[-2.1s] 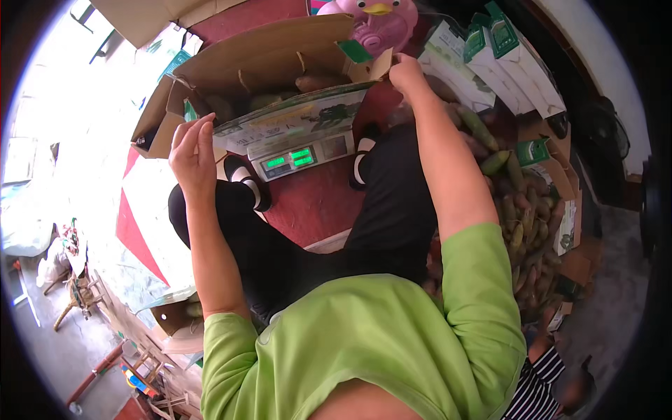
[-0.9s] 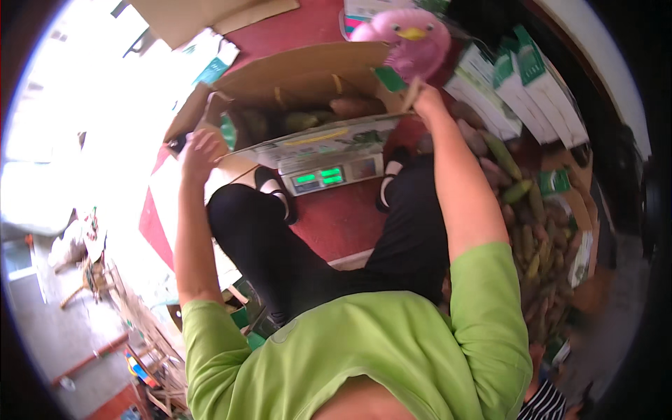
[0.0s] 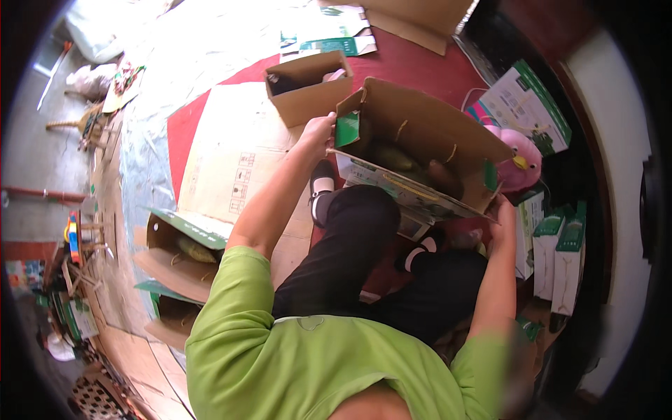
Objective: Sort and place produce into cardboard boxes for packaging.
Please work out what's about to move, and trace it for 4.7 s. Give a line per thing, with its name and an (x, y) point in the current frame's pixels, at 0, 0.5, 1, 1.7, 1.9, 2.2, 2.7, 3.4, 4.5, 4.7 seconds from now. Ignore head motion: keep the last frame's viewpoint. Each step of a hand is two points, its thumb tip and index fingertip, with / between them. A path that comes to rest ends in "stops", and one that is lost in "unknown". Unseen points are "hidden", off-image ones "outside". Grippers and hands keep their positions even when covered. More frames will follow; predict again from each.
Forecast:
green and white cardboard box: (415, 155) (275, 138) (228, 203) (220, 202) (203, 198) stops
green and white cardboard box: (568, 262) (568, 262) (568, 262) (568, 262) (568, 262) (568, 262) (568, 262) (578, 258) (574, 270) (575, 282)
left hand: (334, 111)/(340, 122) (196, 131)/(208, 137) (165, 170)/(172, 173) (199, 169)/(202, 162) (234, 175)/(238, 168) (371, 177)/(386, 167) (427, 202)/(436, 195) (426, 202)/(433, 194) (426, 201)/(435, 191) (424, 198)/(435, 184)
right hand: (497, 191)/(490, 186) (401, 130)/(390, 131) (292, 201)/(294, 207) (449, 130)/(444, 120) (500, 170)/(498, 162) (523, 247)/(519, 249) (563, 266)/(550, 272) (581, 249)/(561, 264) (545, 321)/(545, 306) (535, 340)/(539, 322)

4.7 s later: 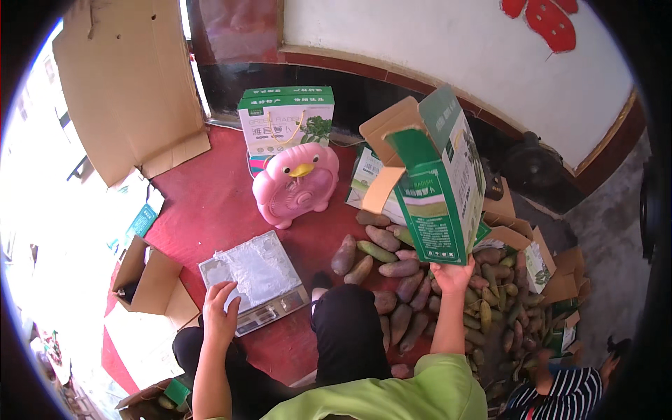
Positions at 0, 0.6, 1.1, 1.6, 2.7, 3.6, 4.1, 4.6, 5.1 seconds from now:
green and white cardboard box: (439, 184) (255, 203) (186, 324) (185, 290) (239, 274) stops
tan brown radish: hidden hidden hidden hidden hidden (372, 374) (372, 375) (373, 375) (395, 333)
left hand: (237, 301)/(234, 285) (159, 280)/(110, 250) (141, 327)/(140, 319) (177, 302)/(181, 289) (198, 305)/(203, 295) (192, 297)/(195, 287) (189, 298)/(193, 287) (194, 301)/(199, 290) (194, 302)/(198, 290)
right hand: (472, 251)/(457, 239) (438, 238)/(401, 218) (317, 225)/(291, 242) (299, 232)/(294, 234) (327, 274)/(324, 266) (387, 381)/(389, 380) (372, 373)/(382, 366) (365, 372)/(384, 365) (401, 329)/(410, 324)

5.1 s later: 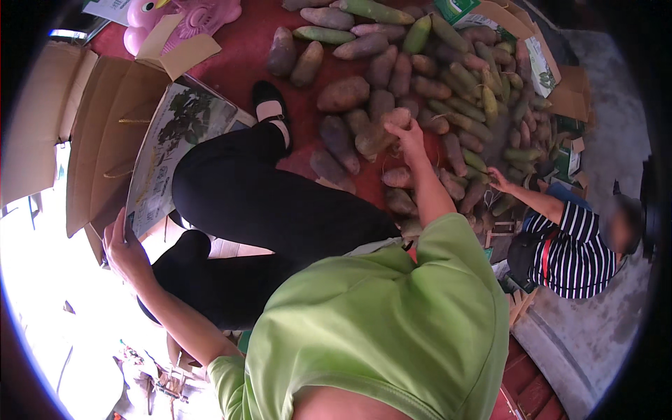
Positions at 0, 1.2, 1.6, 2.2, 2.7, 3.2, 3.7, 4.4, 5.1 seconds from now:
green and white cardboard box: (145, 149) (146, 148) (145, 149) (143, 146) (134, 146) (124, 163) (141, 148) stops
tan brown radish: (380, 132) (333, 66) (333, 66) (333, 66) (333, 66) (333, 66) (333, 66) (338, 74) (294, 18)
green radish: (324, 36) (324, 36) (328, 40) (328, 44) (330, 1) (117, 117) (154, 130) stops
left hand: (126, 225)/(121, 209) (132, 237)/(124, 214) (133, 250)/(123, 221) (132, 246)/(122, 222) (137, 242)/(129, 213) (137, 239)/(129, 210) (132, 237)/(126, 211) (132, 242)/(124, 214) (134, 248)/(124, 221)
right hand: (387, 125)/(397, 117) (336, 48)/(344, 39) (309, 40)/(310, 30) (313, 45)/(311, 31) outside (100, 127)/(83, 94) (215, 61)/(213, 37) (349, 76)/(331, 61) (299, 31)/(299, 6)

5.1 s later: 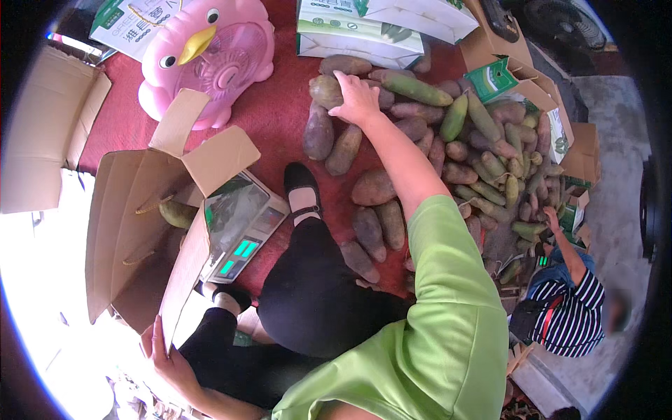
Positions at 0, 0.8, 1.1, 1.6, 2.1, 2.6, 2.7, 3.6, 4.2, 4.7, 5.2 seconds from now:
green and white cardboard box: (168, 233) (165, 236) (166, 234) (171, 229) (168, 230) (152, 265) (151, 268) (150, 278) (158, 248) (166, 236) (168, 248)
greyish purple radish: (365, 91) (365, 91) (359, 100) (363, 98) (363, 103) (136, 205) (108, 256) (185, 238) (191, 234) (196, 231) (196, 231)
right hand: (337, 109)/(340, 78) (368, 102)/(392, 96) (362, 120)/(382, 105) (364, 116)/(381, 95) (395, 106)/(377, 101) (178, 225)/(160, 134) (134, 283)/(123, 186) (186, 216)/(186, 205) (150, 155)/(142, 138) (346, 80)/(344, 74) (360, 75)/(361, 62)

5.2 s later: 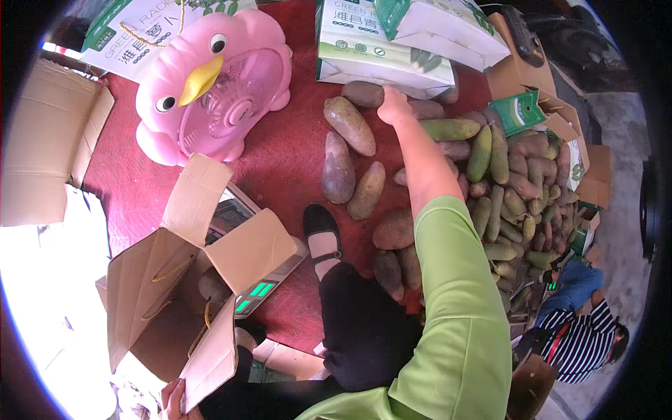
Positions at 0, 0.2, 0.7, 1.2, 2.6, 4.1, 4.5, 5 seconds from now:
green and white cardboard box: (184, 299) (181, 298) (183, 301) (186, 296) (174, 335) (186, 290) (176, 315) (171, 339)
dark brown radish: (364, 94) (366, 95) (361, 103) (386, 118) hidden hidden (174, 304) (174, 304)
dark green radish: (481, 216) (481, 216) (481, 216) (481, 216) (481, 216) (477, 204) (462, 200) (390, 162)
left hand: (190, 392)/(180, 380) (188, 392)/(178, 379) (188, 395)/(178, 381) (193, 394)/(180, 379) (195, 388)/(188, 372) (185, 387)/(175, 366) (199, 389)/(191, 371) (203, 390)/(194, 373)
right hand: (384, 104)/(385, 88) (387, 108)/(387, 91) (373, 118)/(381, 98) (400, 123)/(392, 124) (145, 360)/(133, 337) (464, 221)/(481, 218) (459, 221)/(468, 212) (388, 241)/(387, 177)

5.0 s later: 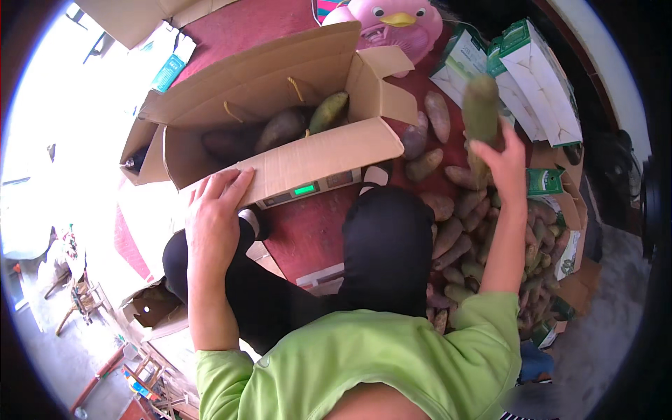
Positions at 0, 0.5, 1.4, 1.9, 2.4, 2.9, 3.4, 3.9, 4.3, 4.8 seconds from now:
green and white cardboard box: (268, 121) (285, 123) (296, 116) (292, 112) (283, 113) (277, 119) (290, 109) (268, 119) (262, 128) (289, 119)
dark green radish: (481, 121) (209, 108) hidden hidden hidden (279, 148) (279, 148) (279, 148) (279, 148) hidden
long light green radish: (494, 158) (494, 158) (494, 158) (494, 158) (498, 160) (497, 157) (485, 151) (525, 110) (332, 80) (300, 127)
left hand: (231, 199)/(247, 171) (227, 190)/(244, 165) (220, 186)/(238, 161) (212, 197)/(232, 162) (208, 201)/(222, 168) (208, 197)/(218, 170) (232, 203)/(250, 171) (243, 212)/(257, 183) (242, 215)/(257, 186) (228, 196)/(246, 173)
right hand: (476, 144)/(486, 115) (270, 114)/(261, 86) (427, 186)/(428, 180) (438, 168)/(437, 166) (467, 152)/(469, 139) (471, 154)/(470, 149) (485, 156)/(498, 143) (569, 144)/(580, 124) (379, 82)/(387, 38) (437, 127)/(437, 116)

